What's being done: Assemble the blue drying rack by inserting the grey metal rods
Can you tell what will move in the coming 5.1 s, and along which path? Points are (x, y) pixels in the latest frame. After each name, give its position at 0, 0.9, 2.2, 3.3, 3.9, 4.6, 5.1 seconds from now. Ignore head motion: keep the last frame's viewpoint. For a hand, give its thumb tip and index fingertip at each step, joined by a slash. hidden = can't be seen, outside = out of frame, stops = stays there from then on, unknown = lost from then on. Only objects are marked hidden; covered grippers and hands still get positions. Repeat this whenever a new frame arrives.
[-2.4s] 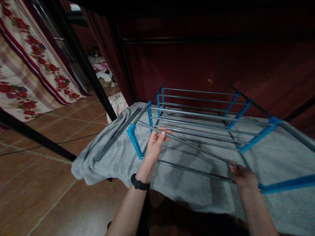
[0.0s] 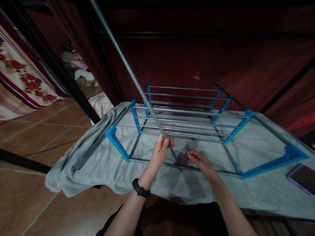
grey metal rod: (143, 95) (206, 117) (174, 147) (186, 146) stops
left hand: (169, 139)/(170, 134) (169, 142)/(170, 139) (160, 149)/(161, 148) (142, 139)/(139, 136) (137, 135)/(136, 136) (131, 134)/(135, 136) (135, 134)/(138, 136)
right hand: (189, 155)/(187, 155) (200, 149)/(198, 149) (221, 146)/(224, 147) (229, 154)/(230, 152) (230, 155)/(231, 154) (233, 156)/(231, 154) (233, 155)/(232, 155)

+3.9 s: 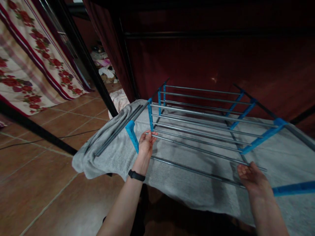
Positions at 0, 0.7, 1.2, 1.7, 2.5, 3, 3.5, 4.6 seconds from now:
grey metal rod: (197, 149) (198, 150) (196, 149) (193, 150) (189, 146) (189, 141) (187, 135) (170, 127)
left hand: (151, 132)/(150, 132) (146, 130)/(149, 132) (150, 130)/(152, 132) (152, 130)/(152, 133) (164, 132)/(161, 131) (174, 132)/(171, 128) (177, 125)/(177, 125) (174, 128)/(173, 125)

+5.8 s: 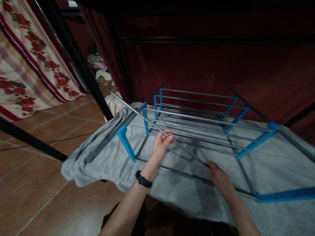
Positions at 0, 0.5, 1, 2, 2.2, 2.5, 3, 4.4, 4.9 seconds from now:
grey metal rod: (160, 130) (161, 129) (161, 128) (159, 116) (160, 114) (160, 111) (162, 106) (219, 103) (211, 123)
left hand: (173, 137)/(170, 132) (177, 140)/(174, 132) (179, 142)/(176, 132) (184, 144)/(181, 135) (185, 144)/(182, 136) (186, 146)/(184, 138) (186, 146)/(185, 138) (179, 142)/(181, 144) (173, 142)/(172, 149)
right hand: (209, 169)/(206, 166) (207, 169)/(204, 168) (204, 169)/(202, 166) (196, 168)/(194, 163) (195, 168)/(193, 167) (195, 167)/(190, 165) (191, 167)/(188, 163) (204, 163)/(199, 158) (212, 161)/(207, 155)

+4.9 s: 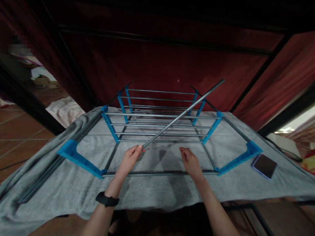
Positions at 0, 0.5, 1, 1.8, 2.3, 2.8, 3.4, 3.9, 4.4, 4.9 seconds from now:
grey metal rod: (176, 120) (167, 142) (165, 154) (172, 158) (170, 159) (169, 164) (167, 172) (167, 173) (169, 173) (164, 170)
left hand: (143, 146)/(145, 153) (143, 152)/(141, 162) (144, 159)/(139, 168) (150, 165)/(148, 165) (150, 168)/(147, 167) (149, 172)/(146, 170) (144, 181)/(149, 177) (145, 180)/(152, 173) (153, 179)/(153, 169) (154, 179)/(151, 174)
right hand: (183, 154)/(178, 149) (186, 149)/(185, 145) (200, 144)/(197, 141) (200, 151)/(200, 150) (202, 156)/(202, 151) (201, 160)/(201, 153) (202, 167)/(201, 162) (203, 171)/(201, 166) (203, 170)/(203, 166) (199, 167)/(199, 163)

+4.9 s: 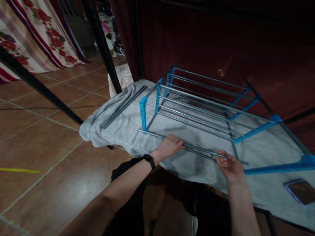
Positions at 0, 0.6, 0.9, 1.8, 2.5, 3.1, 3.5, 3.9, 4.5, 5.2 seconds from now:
grey metal rod: (191, 146) (184, 143) (185, 144) (190, 144) (190, 144) (190, 144) (196, 147) stops
left hand: (183, 148)/(181, 144) (180, 145)/(177, 144) (180, 143)/(177, 143) (186, 145)/(183, 143) (187, 146)/(184, 143) (183, 145)/(182, 144) (186, 148)/(189, 144) stops

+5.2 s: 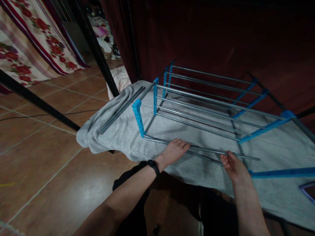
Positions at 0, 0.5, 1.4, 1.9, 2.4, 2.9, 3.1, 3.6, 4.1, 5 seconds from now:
grey metal rod: (197, 147) (193, 148) (190, 148) (191, 148) (192, 148) (192, 147) (191, 147) (190, 147) (189, 147) (195, 155)
left hand: (184, 149)/(189, 146) (185, 149)/(186, 146) (183, 148)/(180, 145) (185, 149)/(181, 146) (186, 149)/(182, 146) (187, 149)/(184, 146) (187, 149)/(185, 145) (188, 148)/(184, 146) (188, 149)/(185, 147) (144, 127)/(137, 119)
right hand: (226, 153)/(229, 153) (224, 153)/(228, 152) (239, 158)/(241, 158) (243, 162)/(244, 161) (243, 163)/(245, 161) (254, 166)/(250, 166) (273, 177)/(269, 177) (264, 175)/(268, 170) (273, 179)/(283, 177) (214, 162)/(210, 153)

